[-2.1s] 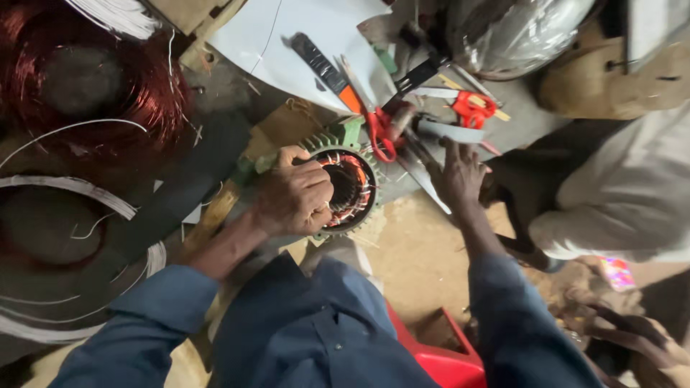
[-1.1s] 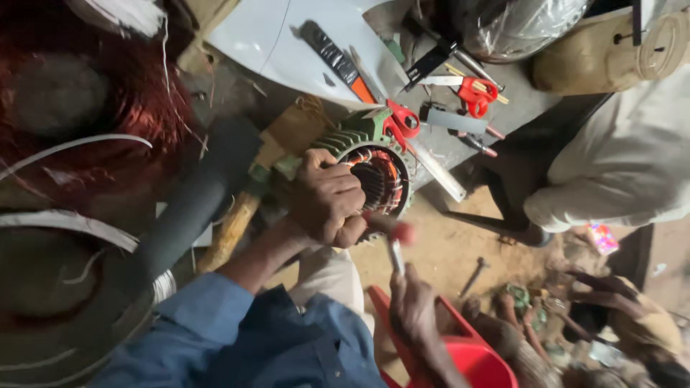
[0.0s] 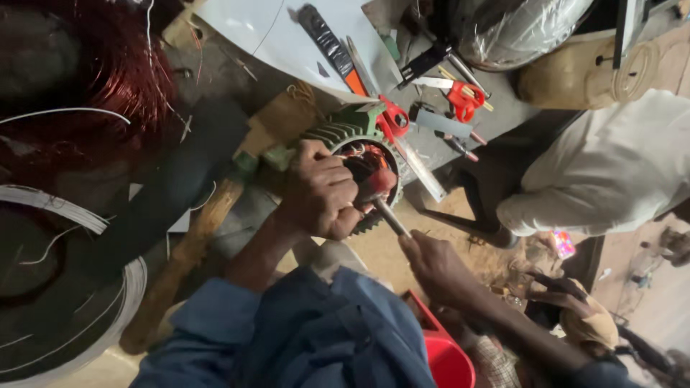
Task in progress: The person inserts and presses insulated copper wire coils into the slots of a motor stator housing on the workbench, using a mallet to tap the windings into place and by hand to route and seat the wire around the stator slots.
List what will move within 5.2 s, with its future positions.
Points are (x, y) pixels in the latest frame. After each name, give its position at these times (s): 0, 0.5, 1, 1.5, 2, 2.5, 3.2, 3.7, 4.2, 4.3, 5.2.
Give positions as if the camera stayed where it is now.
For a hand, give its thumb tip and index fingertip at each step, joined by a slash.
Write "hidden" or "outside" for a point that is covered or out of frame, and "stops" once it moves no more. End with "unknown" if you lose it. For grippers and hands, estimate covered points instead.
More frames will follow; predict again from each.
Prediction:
red-headed mallet with steel shaft: (395, 222) (409, 195) (417, 129) (412, 148) stops
green motor stator with copper windings: (356, 178) (355, 176) (339, 177) (334, 163) (310, 166) (295, 164) (291, 168) (290, 164) (293, 163) (294, 165) (318, 171)
white binding thread: hidden hidden (330, 206) (318, 203) (307, 200) (329, 197) (293, 202) (291, 192) (302, 197) (301, 195) (296, 201)
left hand: (349, 208)/(336, 203) (346, 202)/(334, 198) (339, 183)/(335, 198) (381, 122)/(366, 138) (306, 211)/(297, 209) (308, 173)/(295, 155) (251, 173)/(244, 173) (286, 205)/(279, 202) (303, 210)/(285, 194) (312, 199)/(303, 190) (300, 226)/(284, 202)
right hand: (407, 231)/(415, 249) (421, 216)/(442, 214) (418, 134)/(422, 133) (304, 237)/(317, 198) (295, 229)/(302, 191) (290, 231)/(291, 193) (281, 233)/(285, 192) (287, 231)/(287, 195) (283, 236)/(290, 192) (283, 233)/(291, 190) (313, 220)/(315, 203)

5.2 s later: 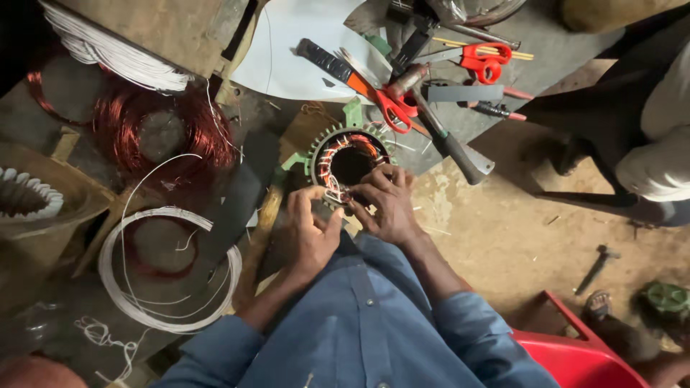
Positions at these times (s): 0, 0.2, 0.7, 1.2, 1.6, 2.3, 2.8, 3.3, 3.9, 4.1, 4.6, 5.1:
green motor stator with copper windings: (349, 165) (349, 165) (344, 164) (343, 164) (346, 165) (341, 168) (334, 167) (334, 166) (346, 169) (347, 164) (345, 171) (338, 166)
white binding thread: (333, 192) (335, 186) (331, 183) (330, 191) (331, 191) (332, 191) (328, 188) (325, 188) (331, 186) (333, 186) (336, 175) (327, 178)
left hand: (341, 212)/(323, 194) (346, 204)/(335, 194) (334, 192)/(329, 194) (328, 204)/(328, 207) (343, 189)/(333, 190) (323, 205)/(320, 203) (304, 181)/(299, 178) (319, 187)/(312, 186) (348, 256)/(334, 238) (341, 169)/(335, 176) (318, 174)/(314, 175) (317, 181)/(309, 181)
right hand: (351, 207)/(352, 192) (350, 207)/(351, 192) (346, 207)/(342, 191) (339, 202)/(342, 193) (343, 208)/(344, 196) (336, 225)/(335, 196) (333, 227)/(326, 196) (328, 224)/(325, 193) (342, 206)/(341, 197) (338, 206)/(338, 196) (325, 212)/(328, 190) (323, 211)/(324, 190)

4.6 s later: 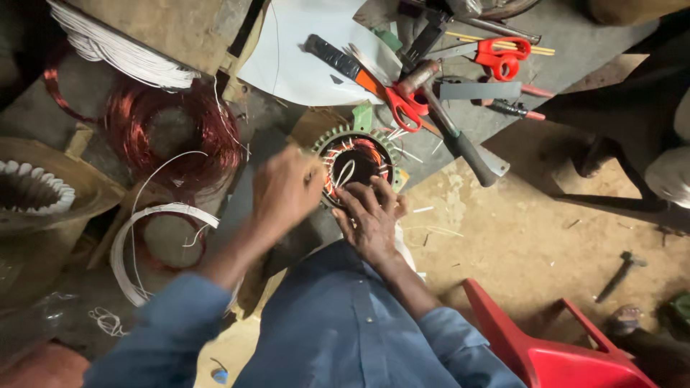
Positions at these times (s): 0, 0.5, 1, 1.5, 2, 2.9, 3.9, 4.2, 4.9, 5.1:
red-headed mallet with steel shaft: (446, 123) (446, 123) (446, 123) (446, 123) (446, 123) (446, 123) (446, 123) (448, 129) (454, 207) (416, 222)
wooden-handled hammer with green band: hidden hidden hidden hidden hidden hidden (173, 237) (219, 241) stops
white binding thread: (345, 174) (336, 176) (332, 177) (318, 193) (357, 194) (345, 197) (353, 186) (345, 195) (366, 202) (368, 204)
left hand: (327, 172)/(322, 173) (326, 179)/(317, 179) (332, 185)/(330, 180) (308, 217)/(303, 199) (369, 234)/(356, 215) (351, 209)/(342, 207) (367, 199)/(357, 195) (353, 204)/(345, 207) (367, 234)/(359, 231) (369, 239)/(362, 228)
right hand: (333, 211)/(337, 188) (332, 210)/(333, 188) (327, 209)/(332, 186) (321, 205)/(330, 173) (382, 200)/(380, 196) (415, 158)/(425, 140) (230, 250)/(214, 216) (451, 175)/(459, 159) (469, 255)/(461, 258) (446, 268)/(453, 269)

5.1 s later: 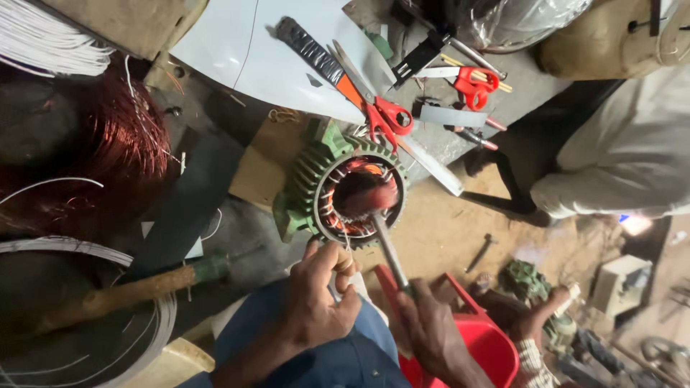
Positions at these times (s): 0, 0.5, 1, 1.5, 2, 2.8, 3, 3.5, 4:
red-headed mallet with steel shaft: (392, 257) (403, 267) (388, 267) (395, 281) (396, 261) (377, 243) (393, 220) (430, 143) (430, 143)
white binding thread: (347, 241) (349, 243) (346, 247) (342, 246) (340, 243) (321, 207) (316, 198) (334, 203) (337, 201)
left hand: (349, 282)/(345, 274) (354, 290)/(345, 274) (345, 295)/(340, 279) (332, 295)/(339, 277) (337, 285)/(341, 268) (320, 202)/(324, 198) (316, 188)/(319, 179) (357, 151)/(356, 162) (350, 157)/(344, 168)
right hand: (408, 294)/(409, 292) (423, 312)/(435, 287) (387, 309)/(377, 327) (396, 324)/(391, 335) (412, 314)/(414, 299) (387, 269)/(396, 261) (398, 239)/(403, 231) (343, 228)/(338, 203) (325, 230)/(319, 207)

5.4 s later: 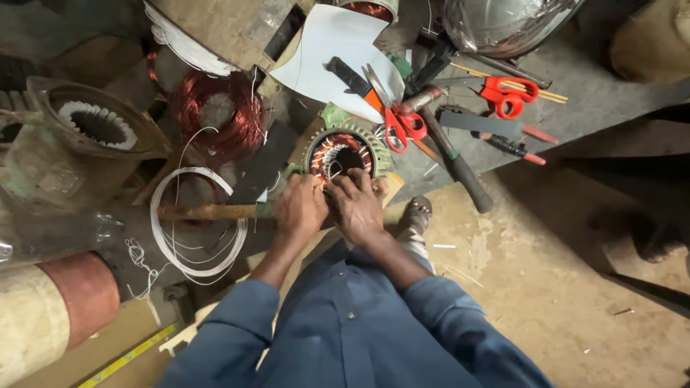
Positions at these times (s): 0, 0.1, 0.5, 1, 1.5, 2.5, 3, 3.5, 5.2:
green motor stator with copper windings: (342, 161) (342, 160) (341, 159) (344, 156) (343, 158) (358, 168) (358, 165) (350, 164) (352, 149)
white binding thread: (334, 169) (334, 169) (326, 173) (328, 173) (330, 173) (334, 190) (338, 185) (342, 180) hidden
left hand: (324, 181)/(318, 177) (323, 182)/(314, 177) (317, 172)/(313, 167) (330, 164)/(330, 155) (329, 181)/(328, 167) (334, 217)/(333, 209) (374, 157)/(366, 165) (342, 191)/(338, 188) unknown
right hand: (327, 207)/(322, 177) (331, 212)/(324, 178) (326, 211)/(324, 177) (322, 208)/(326, 175) (325, 206)/(326, 177) (364, 211)/(368, 200) (347, 217)/(350, 187) (331, 210)/(345, 184) (316, 221)/(340, 204)

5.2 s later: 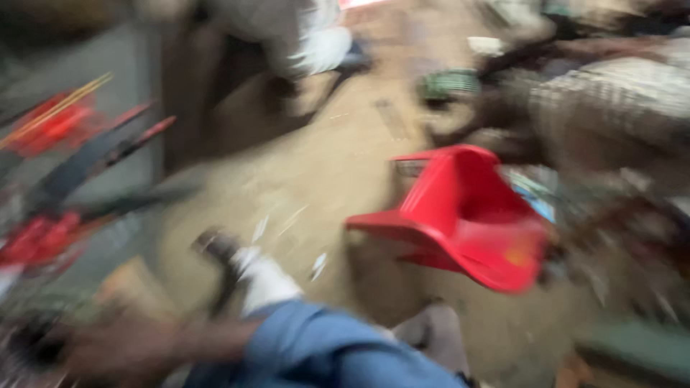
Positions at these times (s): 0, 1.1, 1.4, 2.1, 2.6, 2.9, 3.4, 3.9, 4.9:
red-headed mallet with steel shaft: (124, 199) (196, 247) (228, 300) (191, 283) (189, 281) (173, 270) (131, 216) (76, 203) (76, 203)
green motor stator with copper windings: (38, 339) (28, 362) (28, 362) (28, 362) (28, 362) (28, 362) (28, 362) (41, 355) (52, 343)
white binding thread: hidden (79, 380) outside (111, 366) (110, 373) (107, 375) (48, 374) outside (52, 346)
right hand: outside/(125, 365) (162, 260)/(187, 271) (211, 319)/(213, 303) (194, 292)/(227, 304) (209, 288)/(199, 275) (190, 273)/(206, 258) (144, 227)/(152, 214) (131, 333)/(107, 343) (136, 358)/(89, 355)

